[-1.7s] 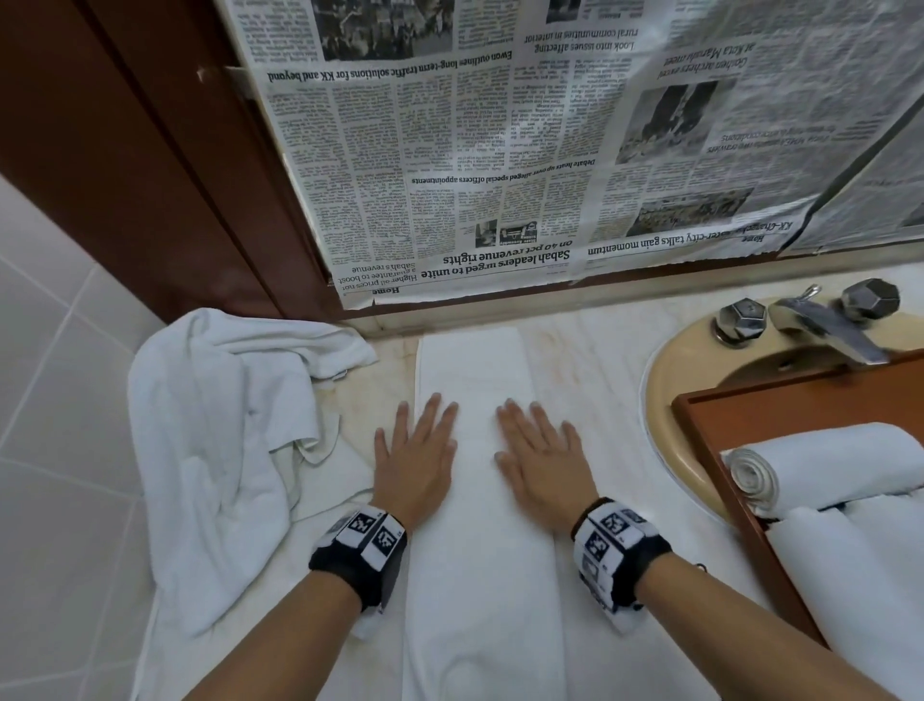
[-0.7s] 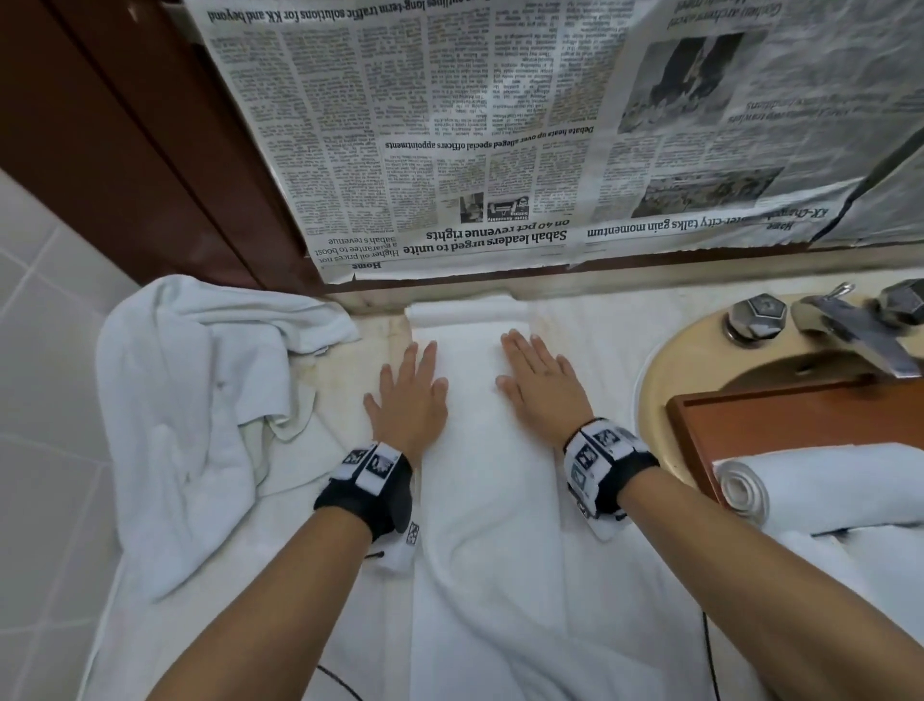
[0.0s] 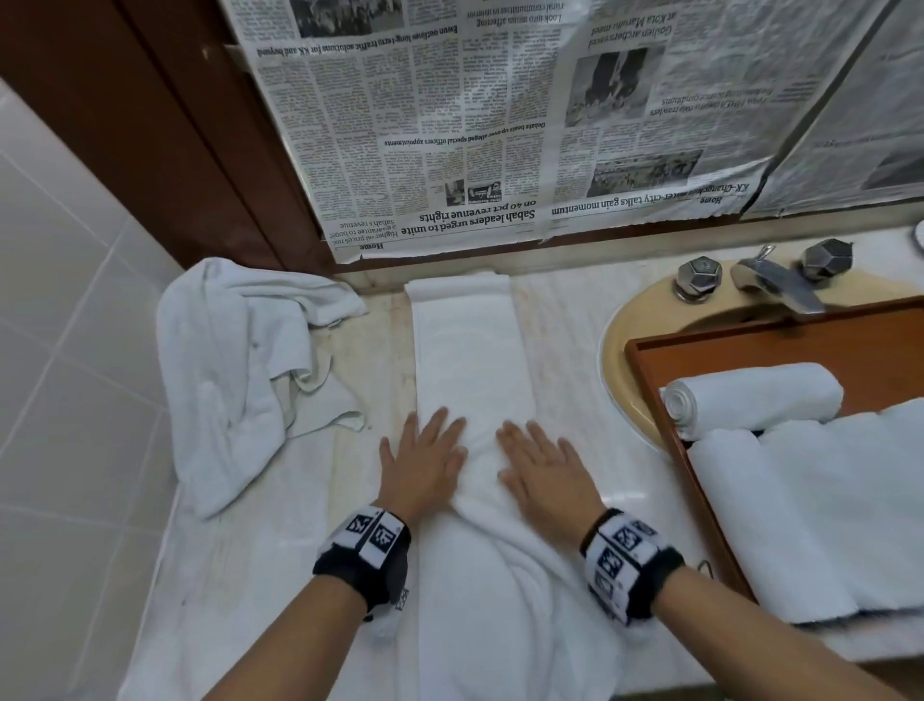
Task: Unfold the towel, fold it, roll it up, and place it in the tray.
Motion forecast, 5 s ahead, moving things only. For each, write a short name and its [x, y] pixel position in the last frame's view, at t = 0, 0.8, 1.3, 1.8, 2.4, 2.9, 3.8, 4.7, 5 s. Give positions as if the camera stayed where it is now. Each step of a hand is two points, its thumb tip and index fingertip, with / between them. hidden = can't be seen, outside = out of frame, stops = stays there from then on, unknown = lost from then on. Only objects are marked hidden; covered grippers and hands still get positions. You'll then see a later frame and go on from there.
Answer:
white hand towel: [484, 484] [502, 475] [509, 490] [506, 507] [509, 517] [509, 500] [495, 449] [498, 454] [499, 458]
left hand: [458, 446]/[458, 416] [470, 449]/[465, 420] [465, 475]/[474, 468] [464, 529]/[479, 529] [450, 537]/[471, 533] [487, 525]/[478, 467] [466, 434]/[462, 402] [489, 500]/[476, 454] [497, 506]/[486, 460]
right hand: [507, 477]/[504, 450] [597, 473]/[574, 468] [638, 541]/[643, 534] outside outside [528, 510]/[523, 472] [514, 422]/[511, 388] [578, 489]/[578, 503] [569, 499]/[583, 518]

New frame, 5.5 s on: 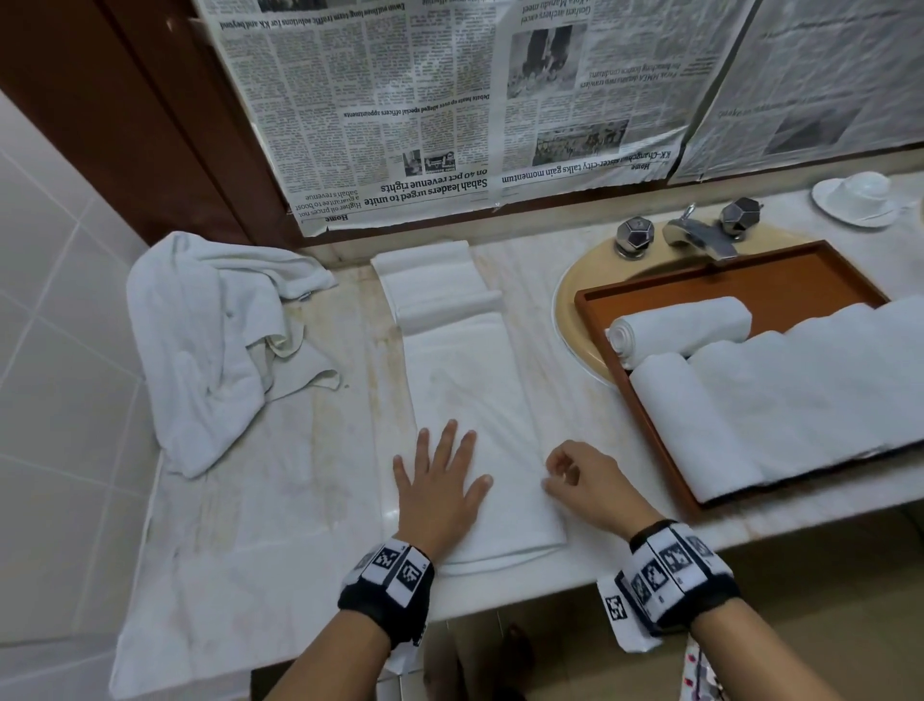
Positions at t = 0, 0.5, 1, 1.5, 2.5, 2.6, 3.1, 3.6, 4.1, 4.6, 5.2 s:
white hand towel: [466, 397] [473, 404] [470, 406] [469, 403] [474, 405] [476, 403] [468, 398] [466, 405] [481, 413] stops
left hand: [486, 475]/[470, 430] [493, 507]/[472, 449] [496, 506]/[477, 457] [481, 487]/[470, 451] [447, 413]/[436, 381] [456, 415]/[445, 383] [445, 397]/[429, 366] [448, 523]/[445, 480] [477, 587]/[475, 547] [460, 551]/[460, 552] [469, 564]/[478, 542]
right hand: [545, 480]/[552, 473] [566, 512]/[575, 508] [529, 502]/[520, 465] [510, 481]/[499, 442] [532, 404]/[533, 373] [514, 404]/[512, 371] [522, 388]/[523, 357] [543, 516]/[544, 469] [547, 585]/[538, 559] [540, 519]/[540, 522] [554, 575]/[545, 545]

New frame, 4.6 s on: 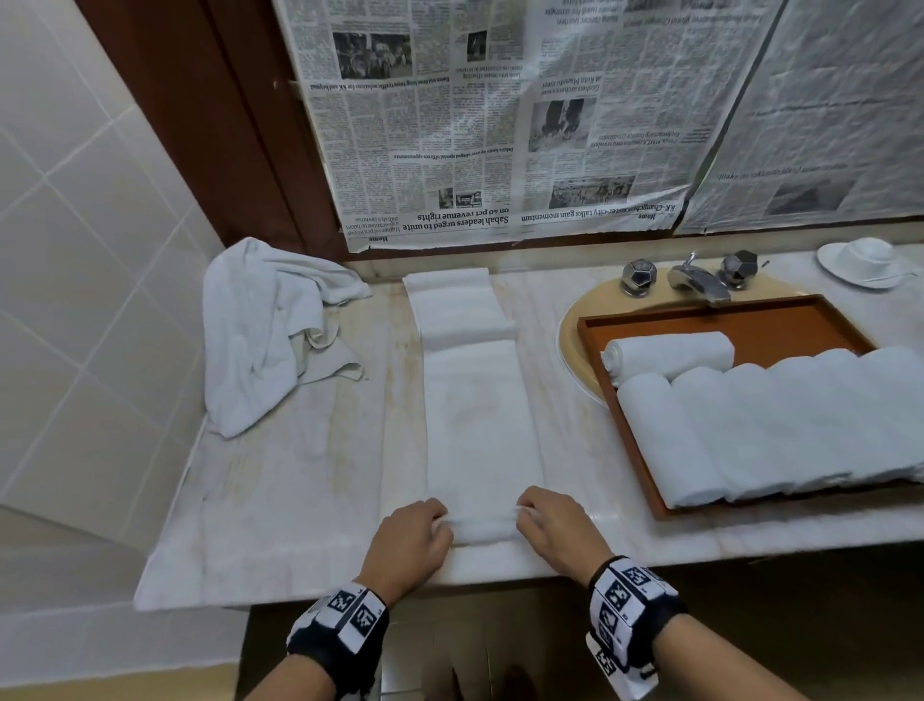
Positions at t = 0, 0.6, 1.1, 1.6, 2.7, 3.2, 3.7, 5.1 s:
white hand towel: [476, 405] [474, 405] [477, 409] [478, 412] [476, 421] stops
left hand: [444, 523]/[445, 527] [451, 538]/[462, 521] [451, 508]/[452, 499] [473, 531]/[462, 516] [473, 540]/[464, 506] [462, 527]/[458, 517] [448, 497]/[433, 493] [463, 511]/[450, 483]
right hand: [519, 507]/[521, 512] [527, 560]/[522, 532] [525, 501]/[520, 490] [537, 531]/[534, 520] [530, 514]/[527, 499] [529, 507]/[532, 503] [521, 525]/[521, 510] [522, 500]/[516, 461]

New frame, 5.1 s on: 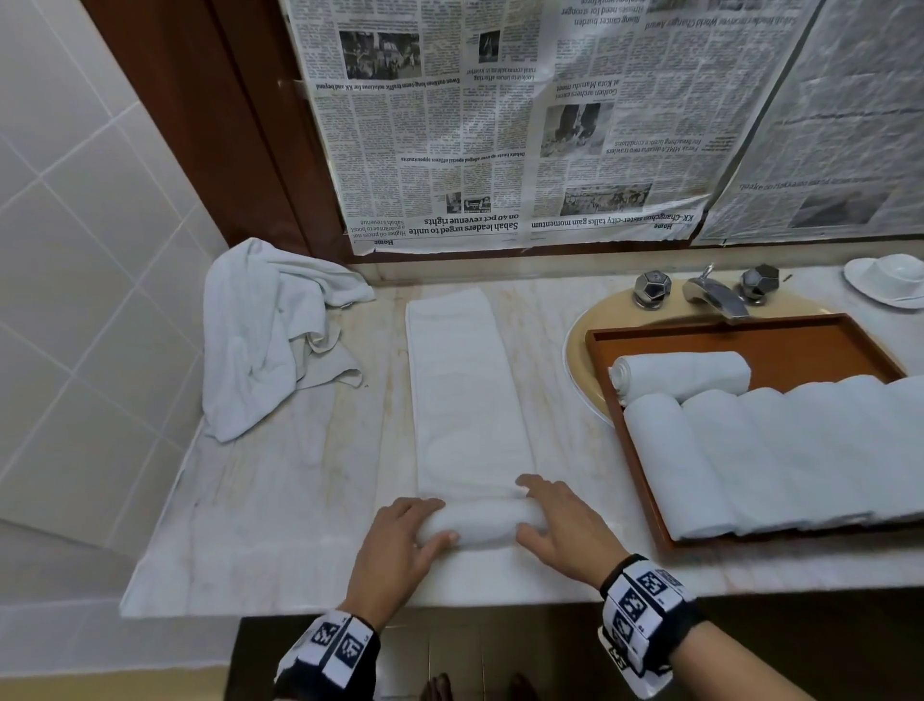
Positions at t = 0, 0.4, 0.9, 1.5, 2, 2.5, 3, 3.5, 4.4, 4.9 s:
white hand towel: [471, 441] [469, 441] [470, 454] [469, 455] [467, 464] [467, 454] [469, 455] [468, 459] [469, 457] [462, 471]
left hand: [456, 532]/[445, 501] [451, 511]/[442, 487] [458, 534]/[441, 502] [464, 537]/[444, 502] [454, 518]/[430, 500] [447, 526]/[437, 493] [448, 504]/[429, 471] [450, 504]/[429, 481] [467, 502]/[452, 466] [459, 500]/[447, 487]
right hand: [518, 523]/[514, 480] [511, 526]/[508, 490] [519, 514]/[504, 487] [513, 513]/[511, 494] [501, 543]/[504, 501] [504, 502]/[502, 476] [496, 504]/[499, 476] [498, 506]/[502, 479] [482, 506]/[492, 483] [479, 526]/[492, 482]

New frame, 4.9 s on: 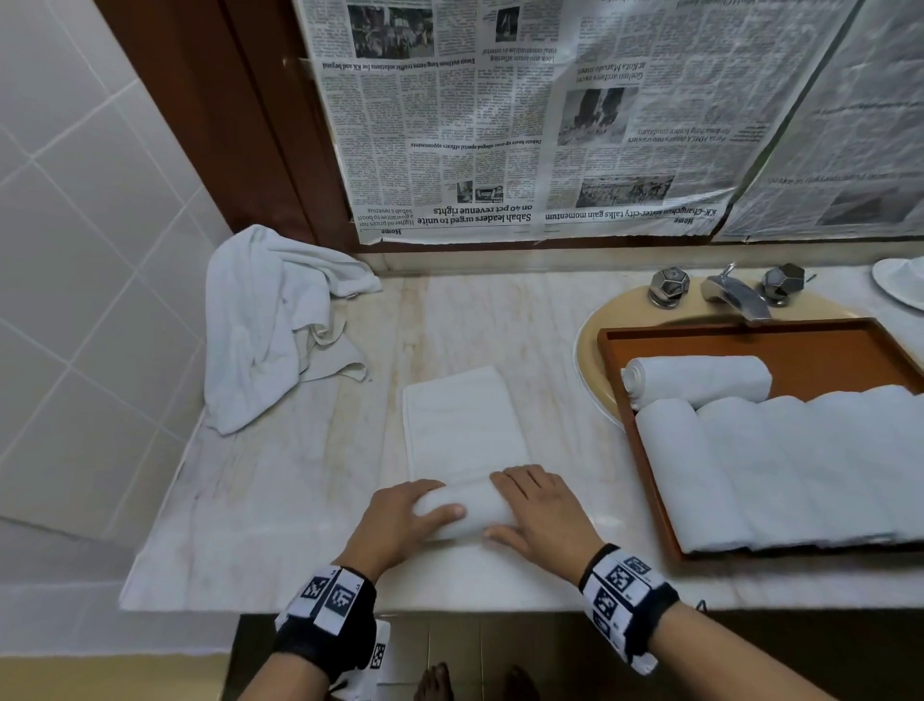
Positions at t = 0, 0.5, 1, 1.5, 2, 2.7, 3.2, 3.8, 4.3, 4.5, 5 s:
white hand towel: [466, 474] [475, 488] [473, 482] [472, 477] [471, 483] [478, 496] [478, 508] [484, 500] [495, 510] [524, 472] [660, 341]
left hand: [463, 505]/[450, 490] [466, 535]/[453, 488] [467, 531]/[450, 473] [469, 522]/[447, 467] [473, 519]/[457, 475] [479, 536]/[460, 473] [478, 536]/[468, 478] [474, 531]/[454, 471] [471, 537]/[460, 494] [504, 490]/[494, 453] [676, 329]/[659, 305]
right hand: [483, 532]/[497, 485] [494, 510]/[501, 478] [484, 522]/[491, 496] [491, 516]/[491, 469] [489, 535]/[497, 481] [498, 526]/[495, 477] [492, 539]/[494, 484] [488, 505]/[504, 466] [492, 513]/[516, 498] [537, 470]/[541, 446] [724, 316]/[708, 298]

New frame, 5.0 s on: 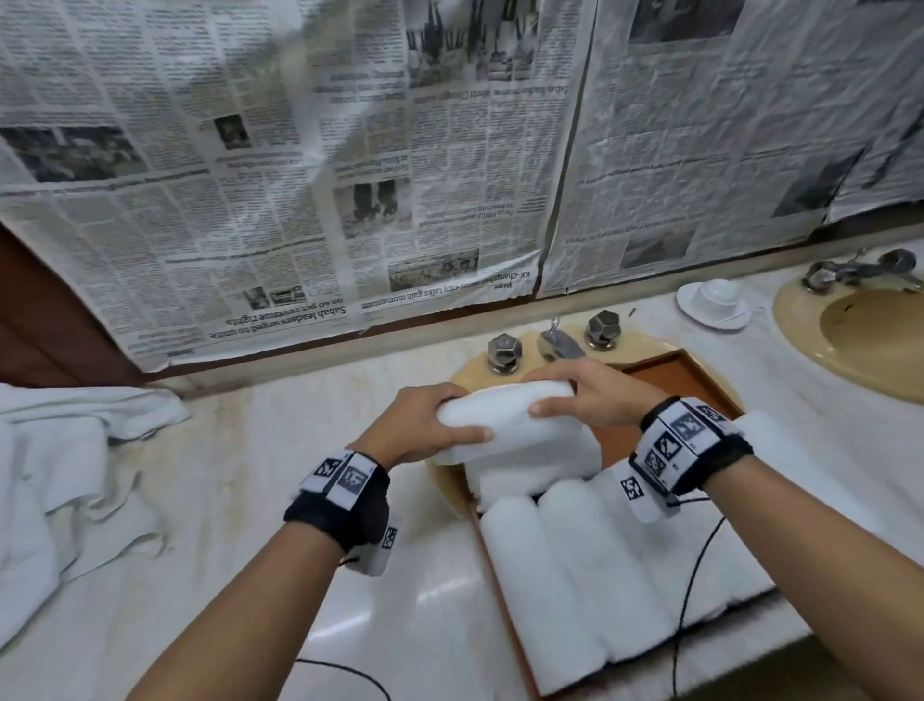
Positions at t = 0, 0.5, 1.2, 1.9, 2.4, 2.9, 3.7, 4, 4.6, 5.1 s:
crumpled white towel: [43, 477] [43, 477] [43, 477] [43, 477] [43, 477] [43, 477] [43, 477] [73, 459] [45, 478] [117, 564]
left hand: [488, 433]/[474, 401] [506, 423]/[492, 420] [491, 409]/[474, 408] [488, 443]/[476, 421] [471, 463]/[450, 435] [300, 567]/[272, 509] [25, 558]/outside [12, 494]/outside outside outside
right hand: [530, 411]/[518, 386] [538, 405]/[530, 399] [535, 398]/[551, 395] [538, 427]/[561, 421] [543, 447]/[562, 418] [386, 529]/[420, 461] [80, 537]/[113, 482] [63, 490]/[95, 451] [43, 439]/[42, 440] outside

